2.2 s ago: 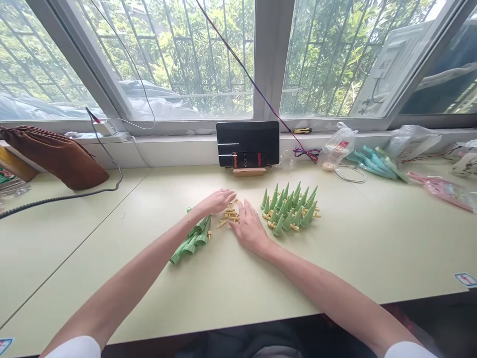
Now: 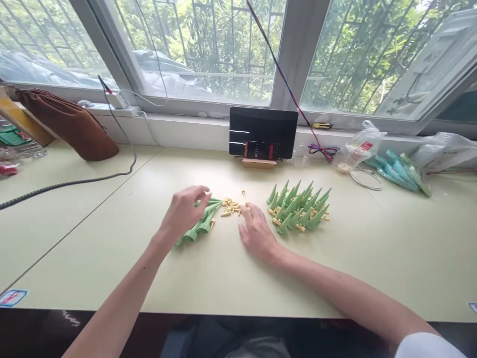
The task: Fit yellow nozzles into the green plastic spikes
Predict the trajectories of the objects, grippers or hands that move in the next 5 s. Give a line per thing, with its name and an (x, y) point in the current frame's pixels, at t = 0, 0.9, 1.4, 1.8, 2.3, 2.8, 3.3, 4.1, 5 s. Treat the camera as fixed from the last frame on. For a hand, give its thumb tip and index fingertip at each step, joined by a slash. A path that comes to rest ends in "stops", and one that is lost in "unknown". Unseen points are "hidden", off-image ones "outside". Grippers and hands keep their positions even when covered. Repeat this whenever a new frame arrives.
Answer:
green plastic spike: hidden hidden (201, 211) (241, 188) (244, 205) (243, 200) (247, 198) (249, 193) (249, 201)
left hand: (209, 195)/(211, 196) (216, 207)/(218, 209) (211, 209)/(210, 213) (242, 194)/(238, 197) (245, 203)/(248, 207) (243, 201)/(248, 200) (248, 204)/(247, 204) (252, 200)/(249, 204) (250, 208)/(250, 214)
right hand: (243, 224)/(238, 207) (248, 222)/(242, 215) (249, 223)/(242, 220) (253, 226)/(245, 229) (251, 228)/(243, 228) (250, 227)/(241, 227) (248, 231)/(241, 235) (249, 228)/(241, 229) (250, 222)/(247, 222)

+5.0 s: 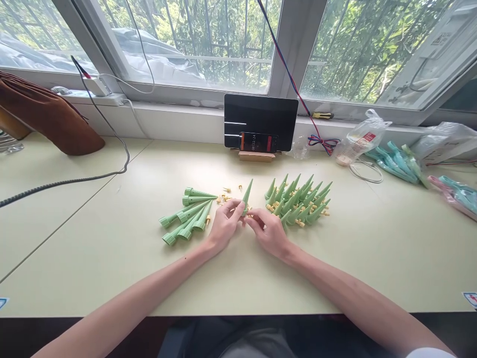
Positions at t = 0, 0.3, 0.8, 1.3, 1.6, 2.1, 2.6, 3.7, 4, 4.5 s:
left hand: (247, 204)/(248, 210) (249, 208)/(251, 210) (248, 211)/(253, 205) (249, 210)/(252, 205) (252, 214)/(252, 207) (252, 214)/(251, 208) stops
right hand: (248, 219)/(244, 219) (249, 218)/(246, 219) (252, 216)/(250, 210) (253, 215)/(255, 215) (252, 216)/(253, 217) (256, 216)/(254, 213) (256, 214)/(253, 214) (252, 216)/(255, 221) stops

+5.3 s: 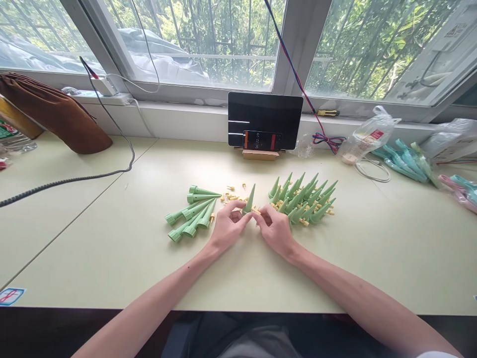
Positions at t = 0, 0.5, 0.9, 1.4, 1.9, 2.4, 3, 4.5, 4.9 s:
green plastic spike: (250, 201) (248, 200) (249, 201) (250, 203) (250, 203) (250, 203) (252, 207) (245, 212) (244, 213)
left hand: (254, 213)/(247, 209) (253, 212)/(247, 208) (253, 213)/(248, 208) (253, 214)/(248, 209) (253, 214)/(248, 209) (252, 214)/(247, 207) (253, 216)/(250, 210) (251, 221)/(248, 214) (248, 223)/(244, 220)
right hand: (254, 214)/(260, 220) (256, 214)/(254, 208) (255, 214)/(253, 213) (255, 213)/(255, 221) (256, 212)/(257, 225) (251, 215)/(256, 217) (257, 212)/(261, 225) (252, 213)/(255, 225) (252, 214)/(251, 222)

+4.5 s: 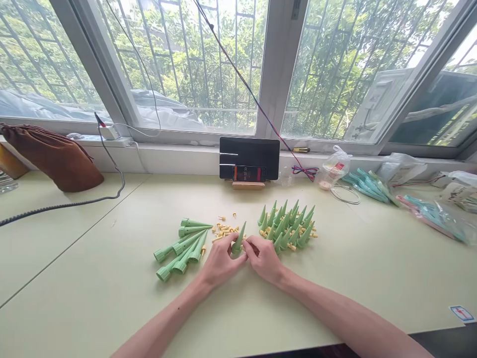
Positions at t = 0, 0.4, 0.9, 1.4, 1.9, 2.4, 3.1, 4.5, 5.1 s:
left hand: (244, 252)/(242, 245) (242, 254)/(238, 251) (241, 253)/(233, 253) (243, 245)/(236, 244) (247, 244)/(244, 238) (238, 236)/(242, 235) (240, 239)/(246, 237) (244, 239)/(247, 243) (246, 243)/(243, 229)
right hand: (245, 243)/(249, 255) (245, 244)/(244, 252) (245, 244)/(244, 252) (247, 248)/(234, 242) (247, 247)/(238, 238) (245, 247)/(239, 241) (246, 246)/(244, 252) (250, 241)/(251, 254) (252, 238)/(254, 252)

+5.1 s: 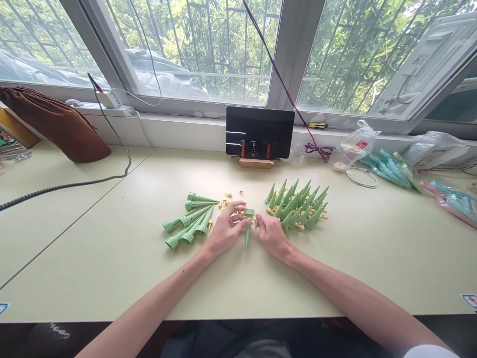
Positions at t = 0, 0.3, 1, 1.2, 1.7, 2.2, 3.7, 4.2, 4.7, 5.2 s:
left hand: (251, 219)/(248, 205) (253, 221)/(249, 209) (254, 224)/(248, 218) (253, 224)/(251, 215) (251, 227)/(252, 214) (242, 216)/(252, 214) (246, 214)/(247, 217) (247, 213)/(247, 217) (247, 218)/(247, 214) (246, 219)/(246, 209)

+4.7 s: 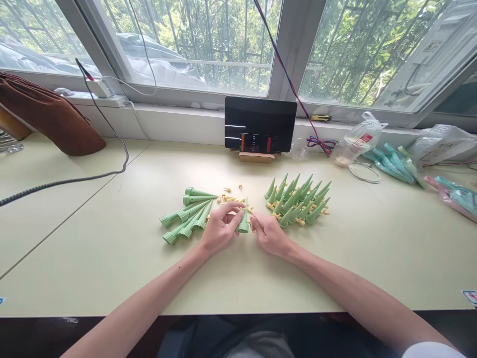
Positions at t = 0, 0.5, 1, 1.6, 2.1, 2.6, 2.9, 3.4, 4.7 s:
green plastic spike: (244, 220) (245, 215) (247, 214) (250, 220) (250, 216) (251, 214) (249, 219) (246, 219) (254, 219)
left hand: (246, 213)/(246, 210) (245, 214)/(245, 204) (246, 216)/(249, 207) (252, 221)/(249, 218) (253, 222)/(245, 228) (252, 225)/(247, 229) (243, 215)/(251, 217) (243, 216)/(252, 212) (248, 223)/(258, 216)
right hand: (251, 217)/(255, 231) (252, 215)/(256, 230) (254, 211)/(257, 226) (257, 208)/(259, 223) (259, 207)/(261, 225) (260, 211)/(262, 229) (258, 214)/(261, 231) (254, 217)/(257, 233) (256, 209)/(259, 227)

